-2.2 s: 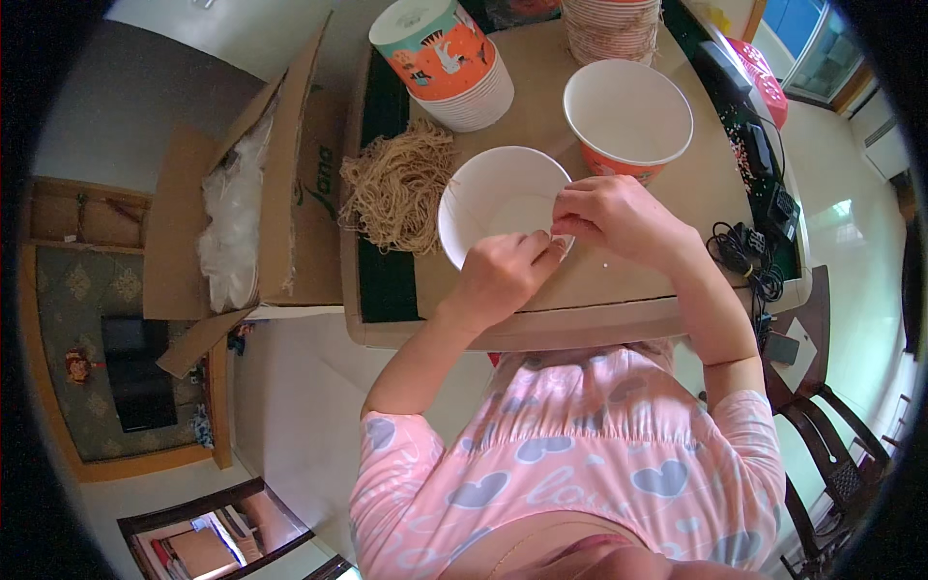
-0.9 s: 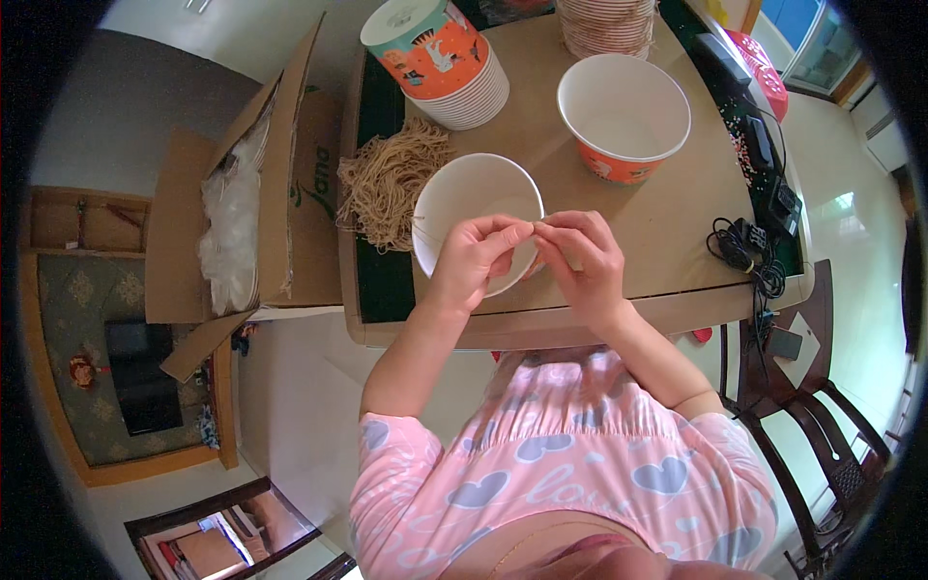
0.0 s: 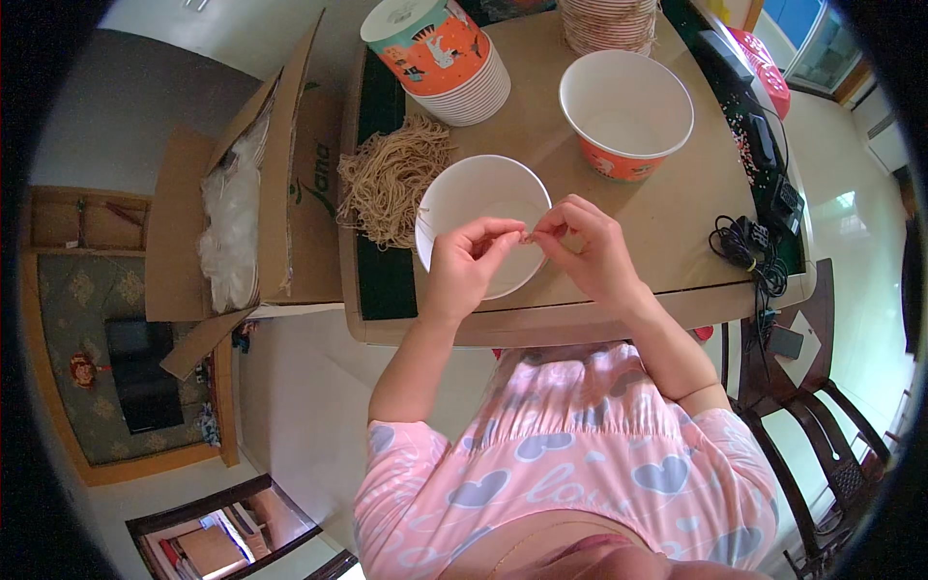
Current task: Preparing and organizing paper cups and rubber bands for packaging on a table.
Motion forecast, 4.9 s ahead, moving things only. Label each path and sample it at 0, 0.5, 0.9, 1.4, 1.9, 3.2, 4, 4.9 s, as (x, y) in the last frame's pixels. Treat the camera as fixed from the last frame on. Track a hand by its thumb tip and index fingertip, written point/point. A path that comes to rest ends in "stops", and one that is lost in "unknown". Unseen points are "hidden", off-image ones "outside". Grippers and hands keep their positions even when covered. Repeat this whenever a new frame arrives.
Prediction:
piece of tan twine: (526, 236) (529, 234) (517, 244) (515, 236) (520, 241) (511, 243) stops
left hand: (517, 237)/(521, 225) (522, 246)/(526, 237) (498, 246)/(500, 238) (508, 243)/(506, 237) (505, 244)/(506, 235) (499, 248)/(501, 233) (503, 250)/(506, 243) (501, 237)/(498, 237)
right hand: (542, 239)/(545, 232) (538, 238)/(544, 229) (534, 254)/(537, 231) (526, 245)/(529, 236) (530, 250)/(537, 239) (521, 251)/(527, 243) stops

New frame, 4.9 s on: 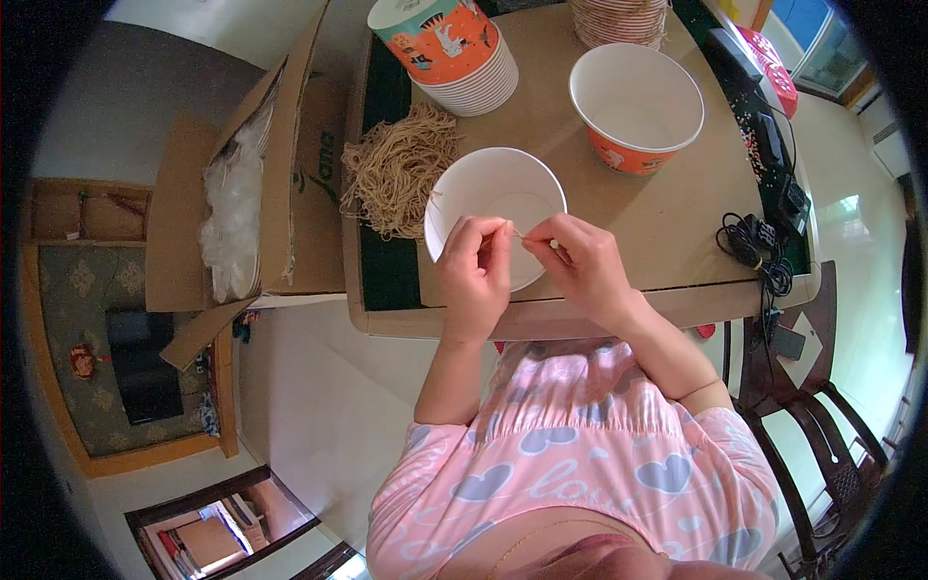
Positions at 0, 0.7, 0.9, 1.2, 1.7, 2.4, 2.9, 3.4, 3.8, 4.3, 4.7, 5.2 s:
orange printed paper cup: (494, 215) (494, 209) (492, 216) (504, 215) (521, 229) (520, 252) (526, 198) outside outside outside stops
orange printed paper cup: (635, 106) (635, 106) (635, 106) (635, 106) (635, 106) (635, 106) (635, 106) (635, 106) (635, 106) (635, 106) (589, 133) (567, 145)
piece of tan twine: (518, 235) (538, 228) (536, 225) (531, 212) (537, 187) (588, 225) hidden hidden hidden hidden hidden hidden
left hand: (509, 228)/(506, 227) (528, 238)/(526, 245) (510, 217)/(516, 238) (477, 200)/(493, 216) (496, 208)/(497, 204) (452, 227)/(475, 225) (418, 216)/(430, 210) (401, 232)/(409, 231) (404, 239)/(411, 237) (426, 256)/(432, 254) (435, 239)/(438, 241) (462, 189)/(456, 185)
right hand: (532, 244)/(537, 241) (556, 226)/(556, 218) (558, 239)/(558, 230) (573, 238)/(572, 228) (573, 187)/(571, 177) (569, 206)/(566, 211) (586, 103)/(568, 86) outside outside outside (654, 118)/(650, 90) (669, 172)/(664, 150)

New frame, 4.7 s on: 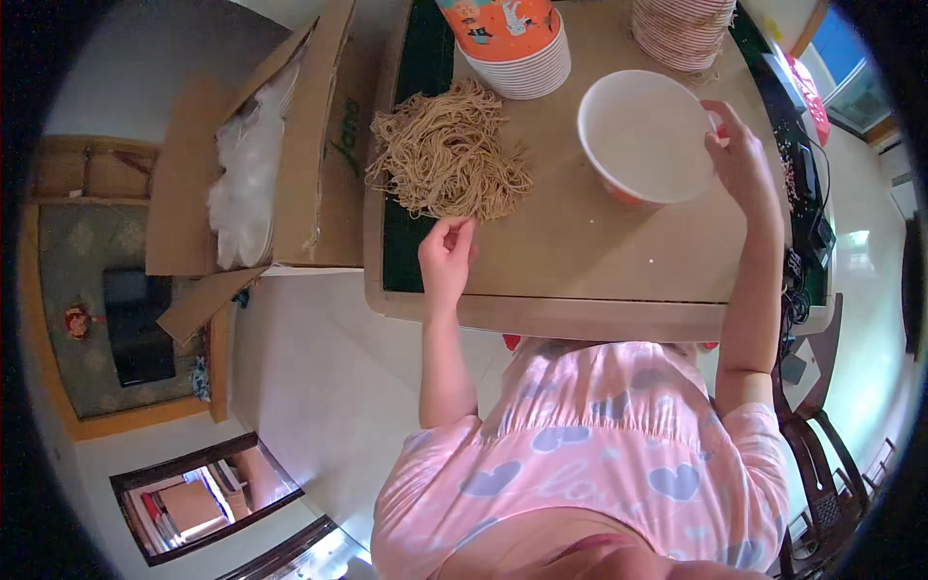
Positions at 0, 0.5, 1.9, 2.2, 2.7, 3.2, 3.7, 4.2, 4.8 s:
orange printed paper cup: (647, 138) (628, 148) (628, 148) (628, 148) (631, 148) (618, 147) (637, 151) (629, 145) (639, 132)
piece of tan twine: hidden hidden (612, 254) (643, 237) (634, 223) (653, 227) (642, 224) stops
left hand: (470, 224)/(472, 226) (502, 174)/(496, 169) (569, 261)/(567, 257) (500, 235)/(496, 234) (589, 155)/(582, 145) (651, 189)/(653, 170) (635, 192)/(645, 162) (636, 174)/(635, 153) (649, 176)/(651, 142)
right hand: (709, 134)/(708, 105) (724, 193)/(722, 171) (681, 231)/(673, 228) (794, 234)/(793, 235) (766, 230)/(760, 218) (684, 205)/(684, 191) (660, 209)/(664, 199) (655, 208)/(661, 202) (661, 200)/(663, 192)

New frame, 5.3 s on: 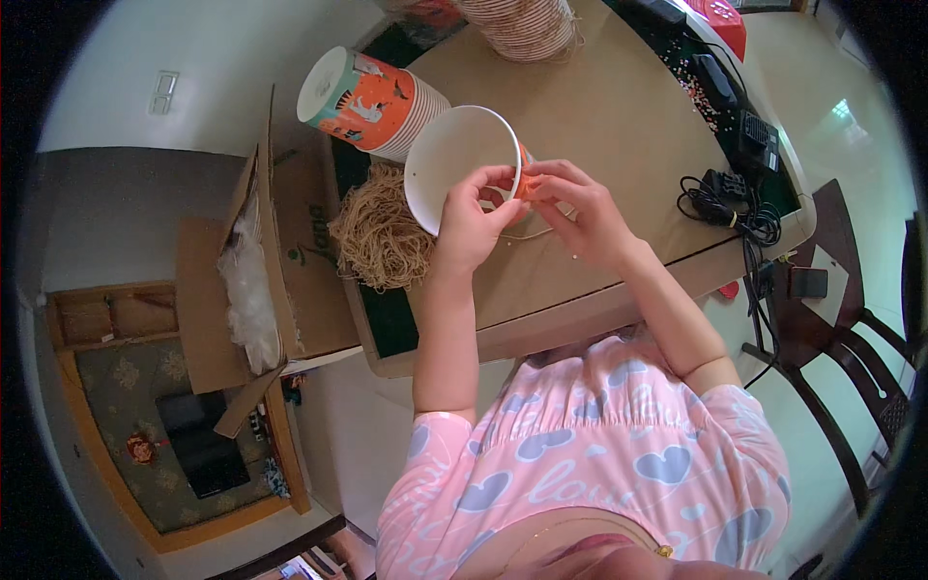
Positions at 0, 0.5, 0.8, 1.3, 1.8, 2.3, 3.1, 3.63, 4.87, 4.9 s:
orange printed paper cup: (468, 173) (474, 175) (470, 176) (467, 179) (470, 190) (470, 190) (470, 188) (469, 188) (467, 206) (467, 206)
piece of tan twine: (526, 236) (537, 234) (524, 237) (519, 238) (531, 264) (533, 250) (541, 242) (537, 240) (525, 208) (525, 208)
left hand: (520, 200)/(519, 172) (516, 214)/(518, 185) (510, 212)/(514, 184) (509, 215)/(511, 188) (543, 289)/(538, 240) (536, 271)/(530, 265) (507, 202)/(511, 188) (510, 199)/(509, 197) (526, 226)/(516, 222) (525, 229)/(517, 225)
right hand: (542, 205)/(531, 196) (542, 194)/(541, 189) (532, 214)/(532, 202) (536, 219)/(533, 207) (540, 268)/(541, 276) (539, 278)/(540, 271) (541, 204)/(545, 199) (544, 213)/(542, 204) (526, 188)/(521, 184) (526, 187)/(521, 183)

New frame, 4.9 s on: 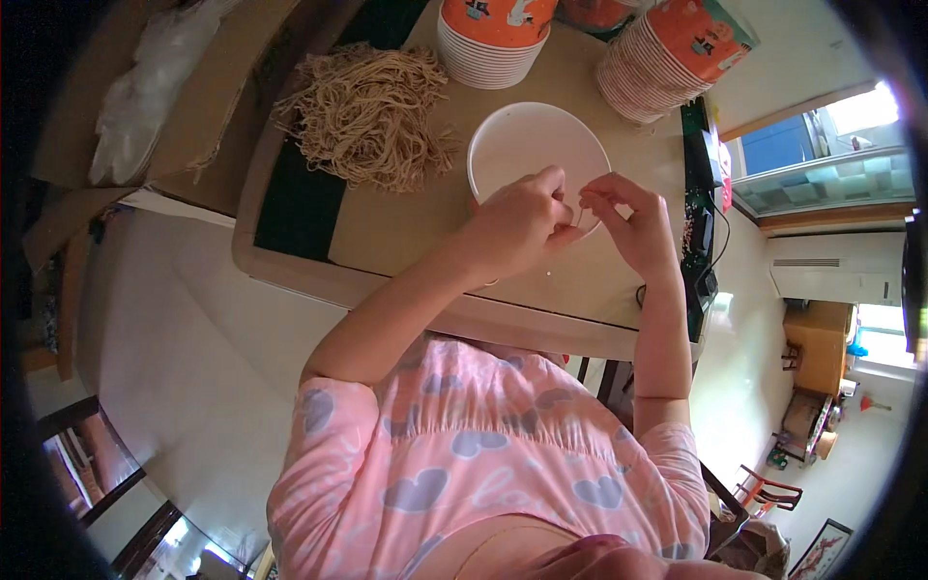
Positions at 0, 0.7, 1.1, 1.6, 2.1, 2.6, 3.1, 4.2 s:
orange printed paper cup: (538, 171) (526, 167) (517, 169) (516, 164) (512, 161) (510, 161) (510, 162) (515, 168)
piece of tan twine: (580, 216) (567, 215) (538, 225) (550, 221) (543, 216) (545, 203) (527, 199) (520, 195)
left hand: (569, 231)/(563, 222) (576, 217)/(570, 208) (568, 197)/(562, 214) (550, 209)/(550, 207) (538, 205)/(541, 198) (529, 200)/(533, 190) (512, 196)/(514, 186) (505, 194)/(505, 185)
right hand: (592, 201)/(589, 195) (585, 205)/(586, 200) (574, 212)/(578, 205) (571, 221)/(571, 200) (552, 211)/(560, 204) (542, 210)/(558, 197) (538, 211)/(545, 205) (533, 207)/(538, 204)

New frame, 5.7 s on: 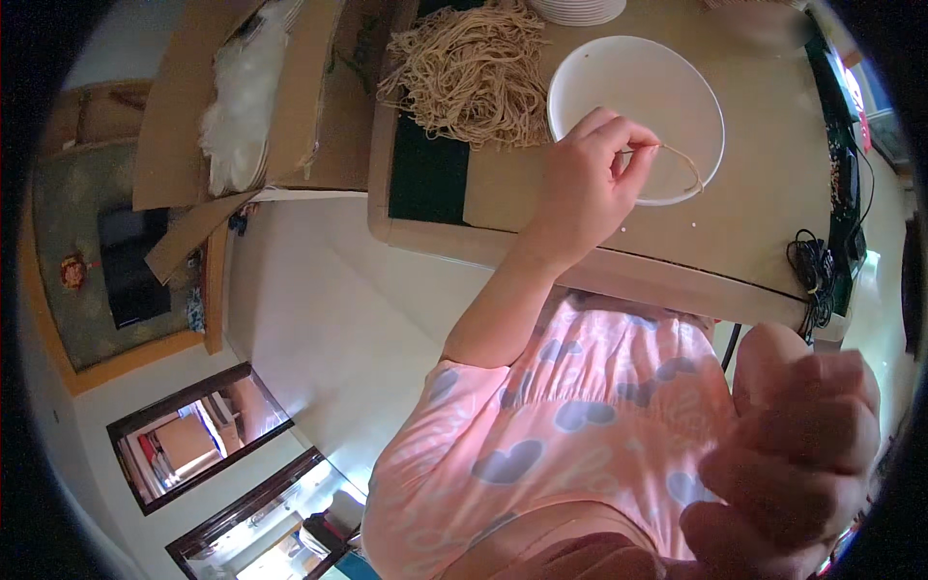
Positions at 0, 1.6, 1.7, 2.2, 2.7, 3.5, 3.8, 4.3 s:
orange printed paper cup: (637, 120) (637, 120) (637, 120) (637, 120) (642, 116) (634, 120) (688, 119) (714, 110)
piece of tan twine: (680, 157) (668, 149) (648, 147) (654, 158) (683, 181) (666, 129) (612, 91) (654, 118)
left hand: (653, 152)/(653, 146) (643, 143)/(646, 139) (630, 142)/(631, 137) (646, 155)/(640, 154) (673, 180)/(666, 187) (606, 130)/(621, 151) (554, 109)/(576, 126) (639, 167)/(652, 178)
right hand: outside/(661, 562) (777, 242)/(793, 219) (669, 170)/(678, 139) (663, 167)/(671, 158) (686, 195)/(691, 188) (711, 117)/(712, 102) (677, 36)/(667, 23) (661, 238)/(655, 227)

